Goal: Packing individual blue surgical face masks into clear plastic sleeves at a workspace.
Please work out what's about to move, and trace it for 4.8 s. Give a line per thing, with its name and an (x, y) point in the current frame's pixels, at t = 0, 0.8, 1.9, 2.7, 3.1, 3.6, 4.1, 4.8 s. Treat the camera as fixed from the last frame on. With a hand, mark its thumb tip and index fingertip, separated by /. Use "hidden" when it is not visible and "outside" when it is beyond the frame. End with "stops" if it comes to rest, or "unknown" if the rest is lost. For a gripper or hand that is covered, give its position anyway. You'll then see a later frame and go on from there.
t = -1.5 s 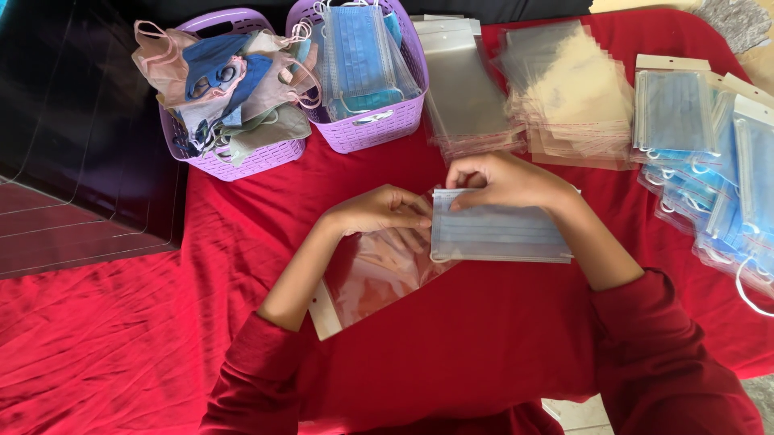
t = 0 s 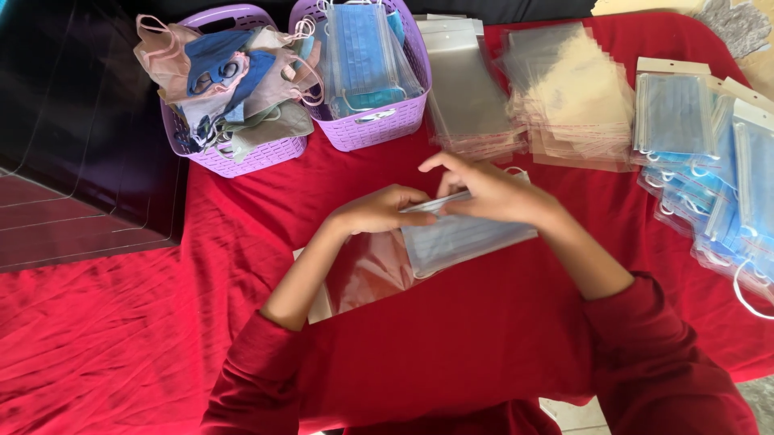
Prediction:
light blue surgical mask: (469, 230) (438, 193) (386, 222) (372, 245) (374, 245) (431, 251) (726, 96) (707, 117)
clear plastic sleeve with white header: (377, 262) (386, 235) (376, 234) (363, 248) (365, 248) (424, 252) (731, 86) (709, 112)
left hand: (430, 214)/(430, 212) (411, 186)/(415, 179) (411, 169)/(412, 149) (400, 239)/(391, 203) (397, 240)/(389, 202) (421, 284)/(438, 249) (424, 266)/(436, 235) (403, 236)/(406, 200)
right hand: (441, 210)/(424, 170) (461, 162)/(458, 153) (424, 175)/(417, 162) (402, 243)/(392, 201) (402, 242)/(391, 201) (449, 220)/(449, 214) (738, 129)/(772, 122) (441, 218)/(427, 187)

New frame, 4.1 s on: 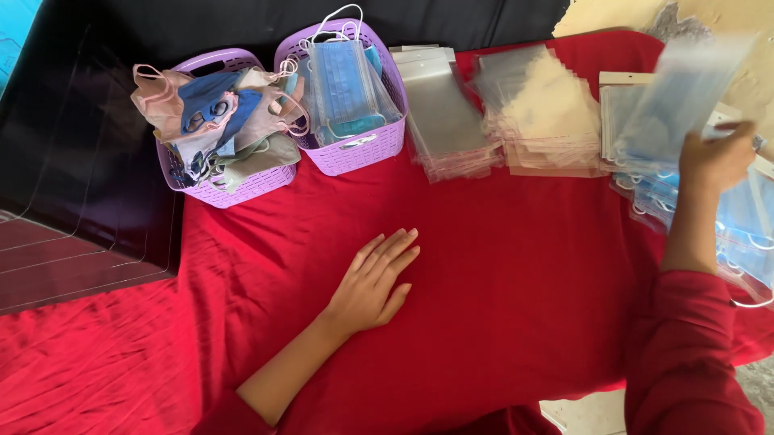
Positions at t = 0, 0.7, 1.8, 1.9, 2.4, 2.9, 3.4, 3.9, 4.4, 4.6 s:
light blue surgical mask: (677, 106) (651, 129) stops
clear plastic sleeve with white header: (681, 97) (653, 124) stops
light blue surgical mask: (340, 82) (340, 82) (343, 68) (337, 51) (414, 258) (411, 284) stops
clear plastic sleeve with white header: hidden hidden hidden hidden (442, 117) (448, 127) (474, 217) (422, 275) (380, 325) (355, 315)
left hand: (409, 282)/(418, 252) (387, 255)/(387, 221) (313, 104)/(313, 86) (303, 73)/(302, 50) (385, 197)/(395, 192) (420, 225)/(420, 195) (451, 219)/(452, 202) (431, 343)/(417, 262) (407, 285)/(401, 288) (385, 282)/(383, 277)
right hand: (695, 135)/(723, 126) (425, 236)/(409, 207) (428, 232)/(410, 204) (432, 224)/(419, 198) (474, 171)/(472, 166) (488, 184)/(495, 176) (489, 205)/(477, 193) (473, 278)/(465, 274) (427, 246)/(412, 221) (415, 259)/(409, 236)

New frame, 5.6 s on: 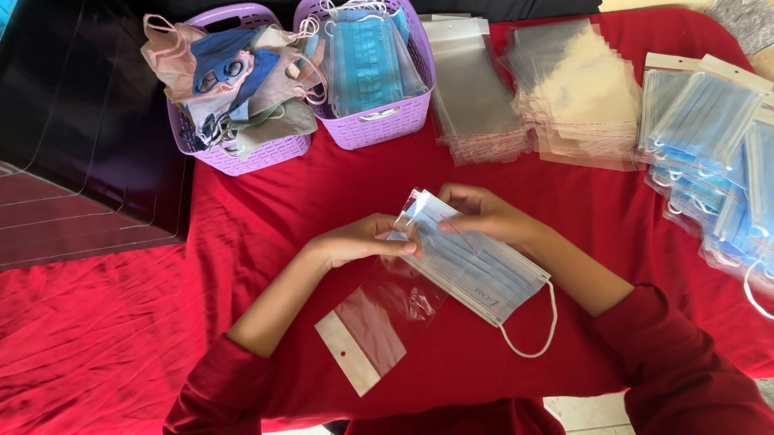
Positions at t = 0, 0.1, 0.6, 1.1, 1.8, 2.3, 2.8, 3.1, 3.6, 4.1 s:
light blue surgical mask: (472, 256) (472, 249) (535, 202) (557, 212) (537, 224) (517, 232) (509, 236) (507, 234) (503, 242) (480, 231)
clear plastic sleeve with white header: (387, 302) (389, 296) (381, 267) (400, 260) (396, 261) (388, 265) (391, 261) (391, 259) (389, 261) (390, 251)
left hand: (420, 248)/(422, 246) (415, 239)/(415, 239) (401, 223)/(402, 225) (432, 233)/(427, 233) (433, 237)/(437, 232) (434, 228)/(436, 226) (437, 227)/(445, 223) (445, 231)/(451, 225) (442, 234)/(445, 224) (441, 225)/(440, 215)
right hand: (435, 229)/(436, 215) (439, 219)/(441, 206) (515, 174)/(506, 161) (531, 189)/(519, 188) (509, 199)/(507, 198) (480, 212)/(475, 196) (476, 224)/(469, 210) (472, 222)/(462, 199) (466, 233)/(458, 204) (466, 213)/(459, 183)

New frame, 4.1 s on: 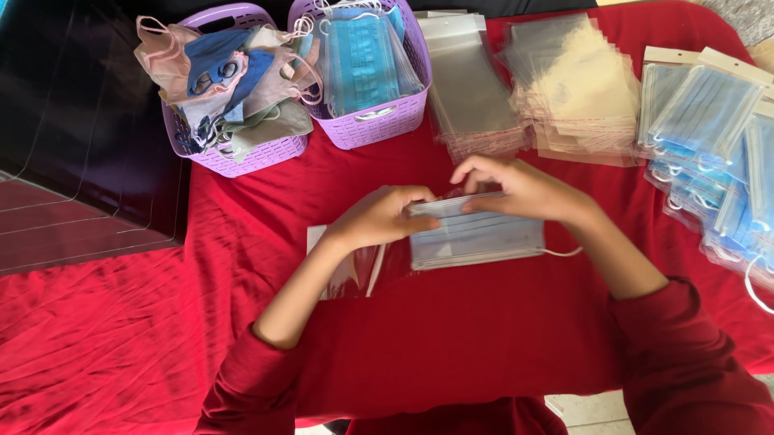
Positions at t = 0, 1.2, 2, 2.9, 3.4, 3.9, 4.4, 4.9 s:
light blue surgical mask: (476, 231) (428, 195) (409, 216) (392, 233) (396, 215) (389, 221) (414, 226) (574, 101)
clear plastic sleeve with white header: (387, 251) (385, 222) (385, 228) (371, 240) (390, 216) (386, 222) (407, 227) (562, 92)
left hand: (437, 224)/(436, 214) (422, 187)/(424, 164) (435, 199)/(440, 157) (431, 204)/(437, 163) (420, 195)/(410, 159) (409, 226)/(385, 186) (414, 238)/(401, 187) (417, 235)/(414, 190)
right hand: (463, 212)/(456, 182) (467, 173)/(464, 155) (449, 196)/(445, 182) (439, 206)/(440, 197) (445, 182)/(439, 156) (420, 222)/(411, 182) (430, 220)/(426, 186) (616, 105)/(609, 95)

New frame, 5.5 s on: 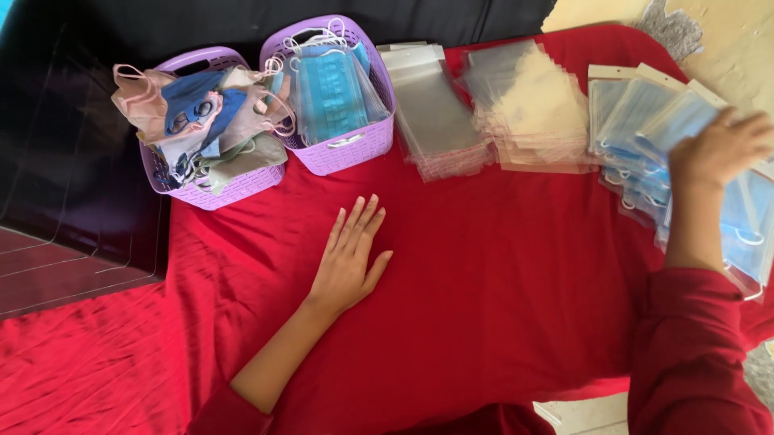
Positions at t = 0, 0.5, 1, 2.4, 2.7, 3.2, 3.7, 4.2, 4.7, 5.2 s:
turquoise surgical mask: (328, 97) (328, 97) (328, 97) (415, 293) (413, 293) (413, 293) (413, 293) (413, 293) (413, 293) (423, 294)
clear plastic sleeve with white header: hidden hidden hidden (435, 112) (443, 119) (466, 217) (428, 248) (382, 357) (314, 310) (319, 298)
left hand: (390, 250)/(384, 210) (389, 245)/(383, 207) (335, 117)/(316, 96) (406, 253)/(413, 233) (403, 233)/(402, 203) (451, 203)/(454, 210) (418, 247)/(405, 244) (380, 342)/(389, 247) (312, 282)/(320, 277) (346, 258)/(352, 259)
right hand: (688, 145)/(728, 114) (421, 249)/(403, 218) (420, 248)/(403, 220) (468, 160)/(468, 161) (477, 177)/(482, 171) (483, 202)/(476, 200) (454, 247)/(443, 233) (410, 332)/(415, 339) (400, 250)/(397, 228) (399, 254)/(395, 244)

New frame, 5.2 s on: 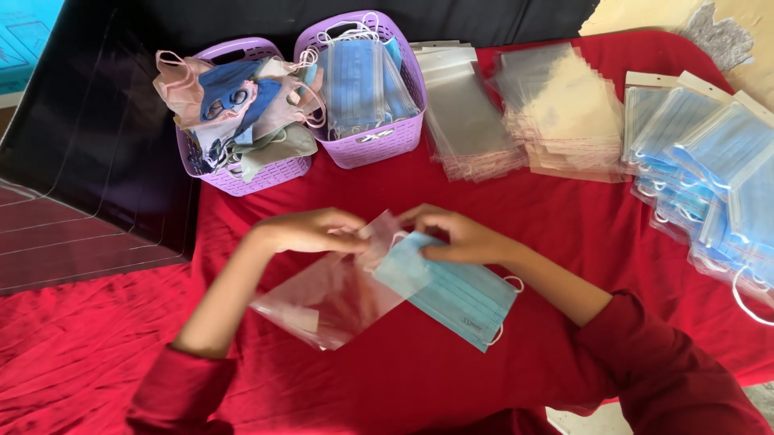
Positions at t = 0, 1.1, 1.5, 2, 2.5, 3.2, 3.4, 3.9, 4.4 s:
turquoise surgical mask: (446, 290) (541, 205) (500, 226) (487, 240) (481, 251) (467, 238) (447, 211) (438, 202) (440, 198)
clear plastic sleeve with white header: (339, 288) (368, 291) (367, 275) (370, 274) (370, 276) (375, 267) (368, 254) (365, 251) (367, 248)
left hand: (367, 250)/(373, 252) (374, 244)/(365, 256) (402, 239)/(405, 247) (410, 236)/(409, 239) (416, 234)/(418, 243) (418, 224)/(417, 224) (401, 213)/(401, 211) (391, 211)/(394, 209) (390, 208)/(393, 206)
right hand: (420, 250)/(416, 240) (524, 170)/(514, 150) (469, 211)/(459, 198) (452, 224)/(444, 211) (442, 244)/(440, 218) (438, 208)/(437, 190) (480, 162)/(480, 150) (464, 173)/(472, 150) (467, 180)/(464, 160)

